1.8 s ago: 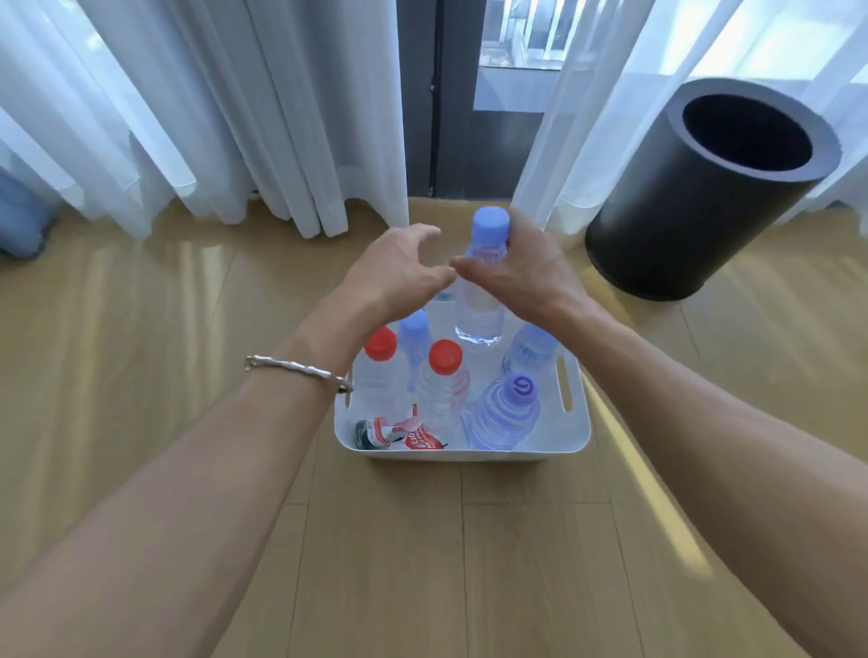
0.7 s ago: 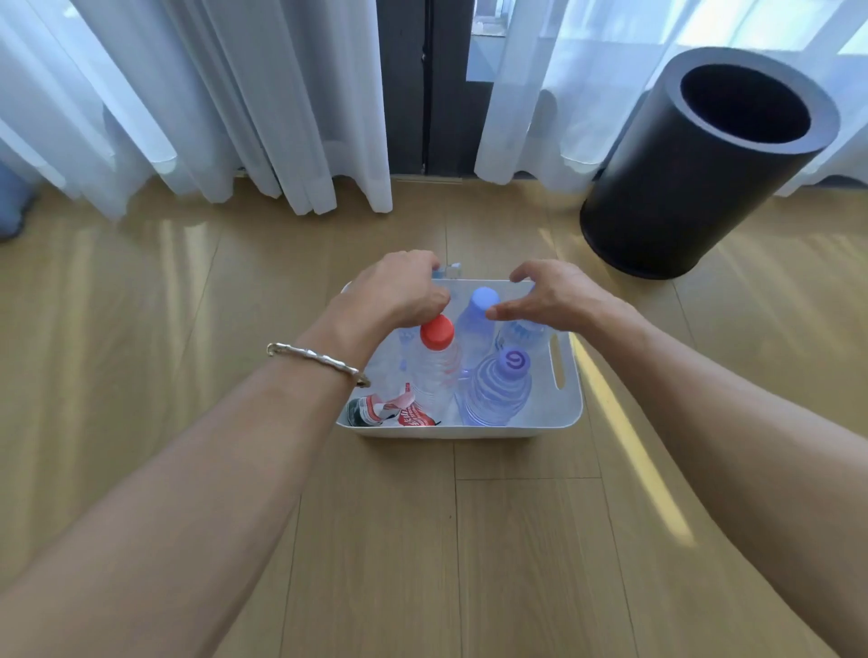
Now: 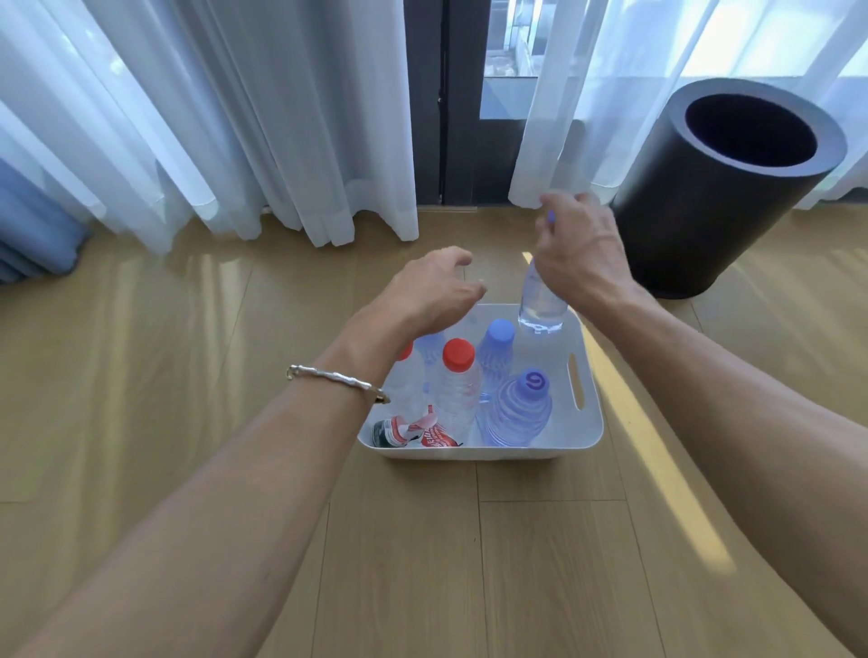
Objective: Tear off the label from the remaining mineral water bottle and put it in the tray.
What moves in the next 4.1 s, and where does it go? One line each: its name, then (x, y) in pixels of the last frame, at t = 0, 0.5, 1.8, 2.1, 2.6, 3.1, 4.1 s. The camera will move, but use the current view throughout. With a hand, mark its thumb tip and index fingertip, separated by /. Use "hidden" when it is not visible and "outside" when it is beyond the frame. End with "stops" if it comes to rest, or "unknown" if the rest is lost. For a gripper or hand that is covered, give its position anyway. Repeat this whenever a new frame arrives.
clear bottle with blue cap: (545, 278) (444, 235) (404, 234) (386, 226) (353, 211) (353, 212) (354, 225)
blue and clear plastic label: (542, 301) (424, 288) (430, 264) (417, 274) (394, 262) (398, 261) (407, 256)
left hand: (484, 277)/(472, 248) (484, 217)/(474, 219) (435, 203)/(410, 215) (405, 173)/(392, 205) (375, 165)/(339, 192) (373, 163)/(339, 189) (354, 173)/(340, 190)
right hand: (548, 214)/(544, 195) (486, 103)/(479, 72) (387, 270)/(408, 241) (398, 245)/(393, 226) (407, 229)/(424, 271) (414, 223)/(405, 205) (397, 252)/(386, 265)

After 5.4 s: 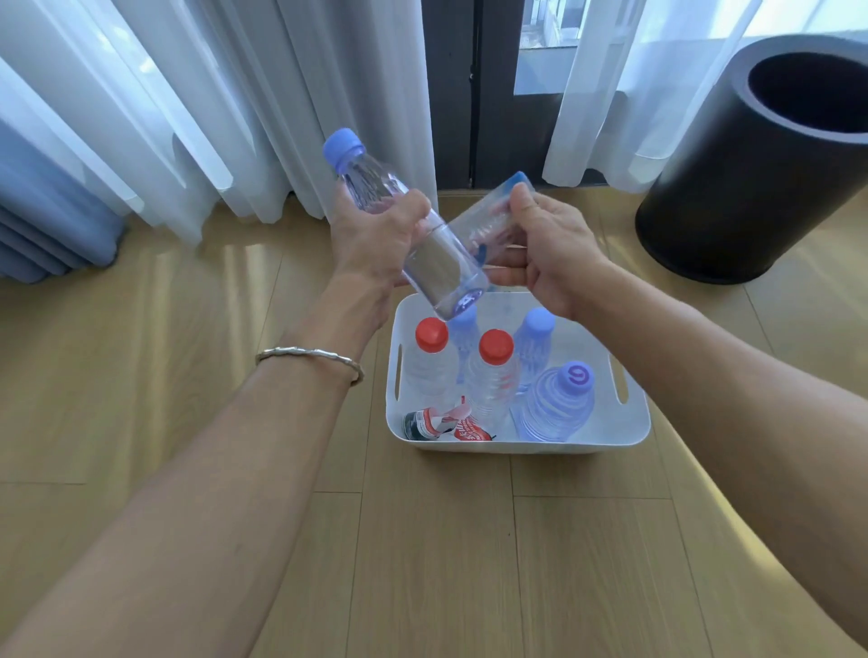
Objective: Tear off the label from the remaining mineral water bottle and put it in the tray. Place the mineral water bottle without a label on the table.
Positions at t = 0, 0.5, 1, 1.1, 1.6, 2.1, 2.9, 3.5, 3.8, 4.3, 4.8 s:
clear bottle with blue cap: (408, 228) (413, 228) (481, 249) (484, 248) (489, 248) (529, 217) (606, 297) (586, 344) (601, 333) stops
blue and clear plastic label: (491, 217) (597, 243) (531, 275) (524, 285) (533, 294) (536, 292) (541, 287) stops
left hand: (419, 206)/(389, 186) (420, 203)/(405, 193) (494, 241)/(459, 186) (491, 244)/(469, 192) (499, 244)/(465, 184) (551, 212)/(503, 136) (542, 250)/(529, 229) (498, 277)/(503, 272) (451, 277)/(467, 286) (454, 376)/(438, 327) (462, 381)/(440, 331)
right hand: (516, 184)/(494, 213) (610, 224)/(592, 252) (535, 275)/(540, 294) (529, 286)/(534, 299) (560, 325)/(541, 289) (547, 215)/(537, 248) (570, 262)/(594, 268) (558, 326)/(569, 304) (538, 256)/(536, 274) (487, 390)/(471, 315) (484, 404)/(479, 350)

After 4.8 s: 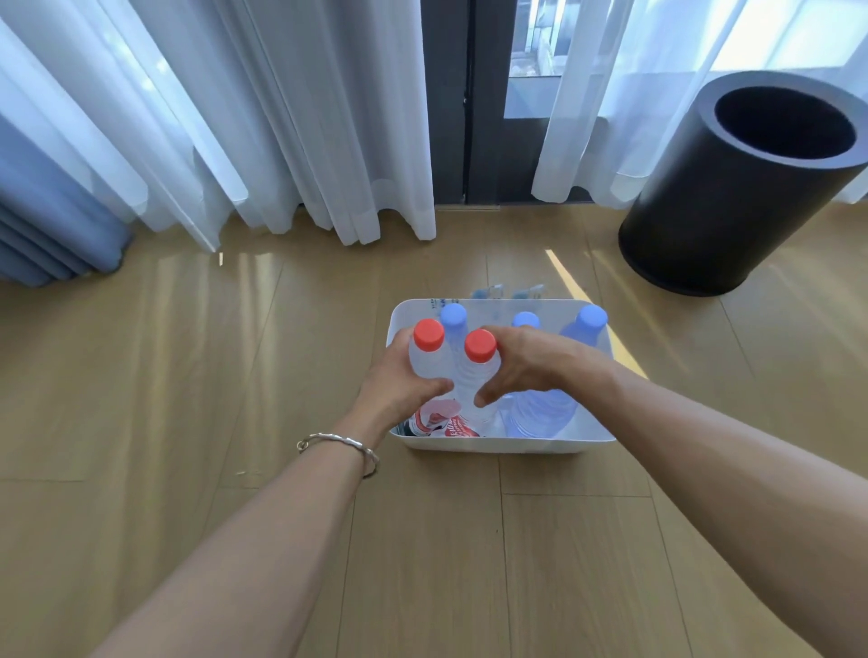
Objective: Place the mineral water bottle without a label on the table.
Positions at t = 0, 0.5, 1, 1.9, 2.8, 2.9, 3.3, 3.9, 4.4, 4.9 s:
ribbed bottle with red cap: (431, 366) (414, 315) (406, 286) outside hidden hidden hidden hidden hidden hidden
ribbed bottle with red cap: (476, 379) (473, 338) (498, 270) outside hidden hidden hidden hidden hidden hidden
left hand: (454, 379)/(434, 333) (436, 323)/(404, 271) (404, 201)/(411, 214) outside unknown
right hand: (474, 400)/(470, 351) (460, 343)/(466, 330) (488, 187)/(467, 210) outside unknown

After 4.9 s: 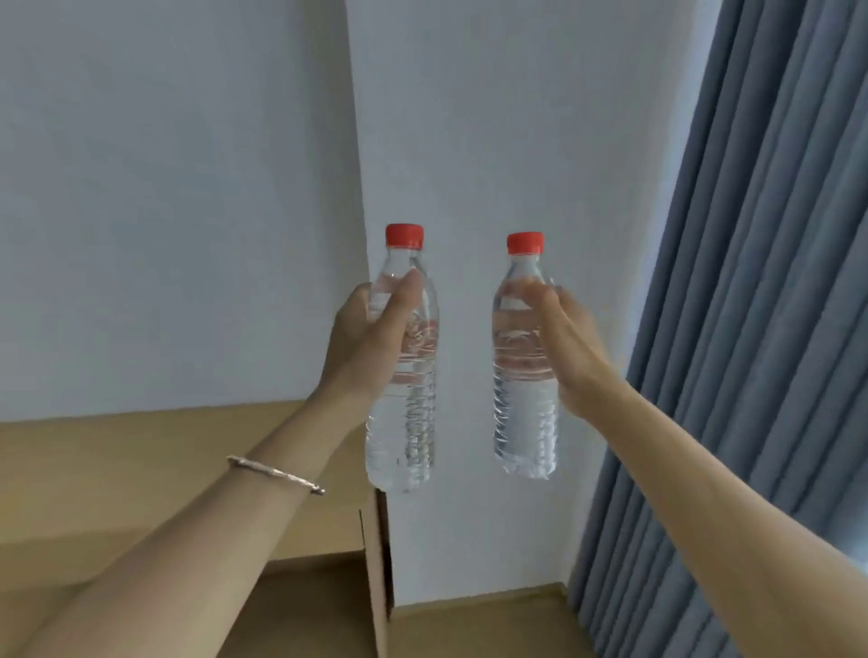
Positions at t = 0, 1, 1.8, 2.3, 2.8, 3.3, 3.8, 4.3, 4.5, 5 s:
ribbed bottle with red cap: (401, 361) outside outside outside outside outside outside outside outside hidden
ribbed bottle with red cap: (525, 358) outside outside outside outside outside outside outside outside hidden
left hand: (419, 271)/(413, 292) outside outside outside outside outside outside (15, 322)/(25, 314) (73, 311)/(84, 302) (233, 368)/(255, 353)
right hand: (515, 284)/(506, 294) outside outside outside outside/(9, 362) outside/(5, 369) outside/(12, 369) (11, 339)/(58, 335) (72, 328)/(115, 325) (243, 389)/(288, 392)

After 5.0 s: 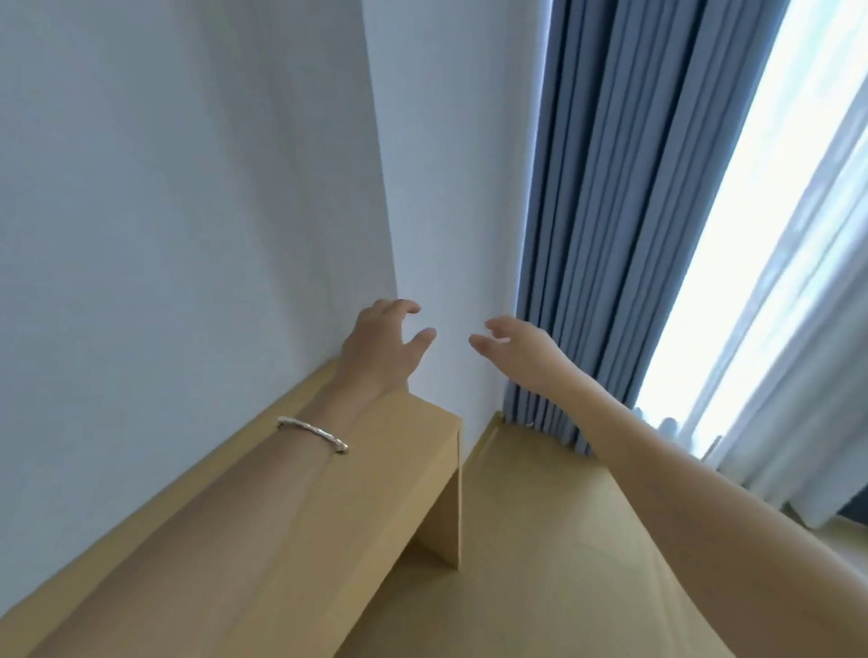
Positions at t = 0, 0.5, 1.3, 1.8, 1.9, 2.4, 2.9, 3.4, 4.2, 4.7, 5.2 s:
left hand: (428, 325)/(416, 303) (728, 306)/(713, 293) outside outside outside outside outside outside outside outside outside
right hand: (469, 333)/(485, 318) (800, 331)/(812, 328) outside outside outside outside outside outside outside outside outside

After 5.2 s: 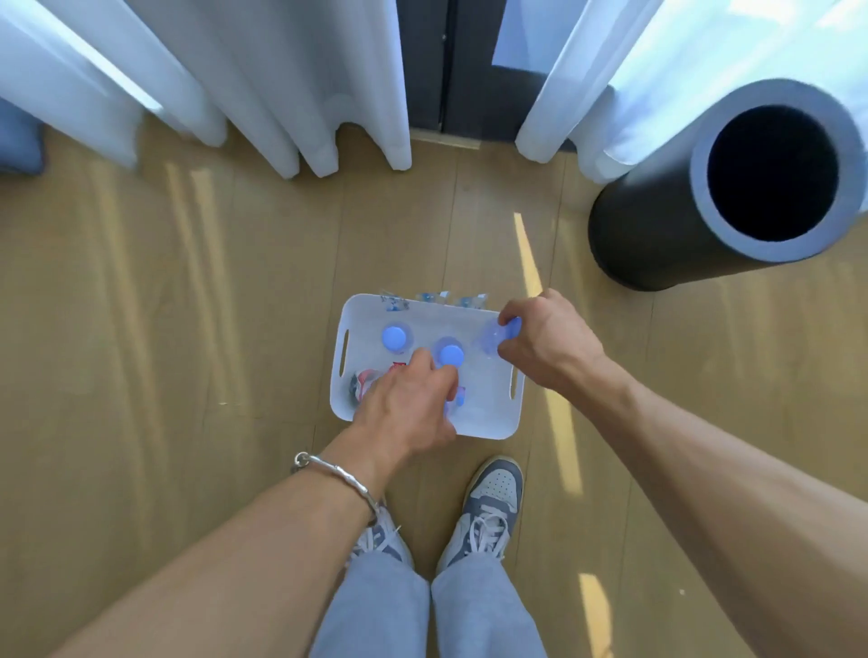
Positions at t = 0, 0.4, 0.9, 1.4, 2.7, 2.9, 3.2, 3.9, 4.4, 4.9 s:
clear bottle with blue cap: (499, 335) (683, 58) hidden hidden hidden hidden hidden hidden hidden hidden
ribbed bottle with purple cap: (450, 397) (432, 161) hidden hidden hidden hidden hidden hidden hidden hidden
left hand: (444, 402)/(445, 383) (450, 32)/(453, 12) unknown
right hand: (508, 333)/(500, 311) outside unknown

